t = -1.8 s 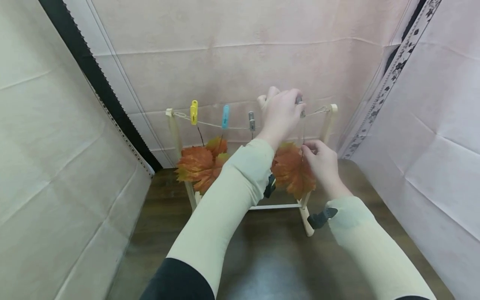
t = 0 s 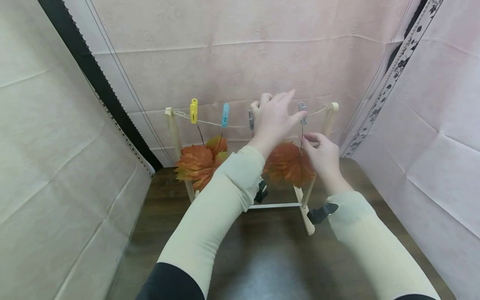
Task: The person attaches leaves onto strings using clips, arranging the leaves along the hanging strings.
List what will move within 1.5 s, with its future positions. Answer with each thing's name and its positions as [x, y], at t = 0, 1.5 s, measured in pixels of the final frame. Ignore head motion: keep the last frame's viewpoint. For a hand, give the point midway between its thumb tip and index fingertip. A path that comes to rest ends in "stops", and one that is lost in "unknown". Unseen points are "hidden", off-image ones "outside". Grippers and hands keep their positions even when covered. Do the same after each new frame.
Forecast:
left hand: [300, 101] [256, 130]
right hand: [302, 137] [307, 146]

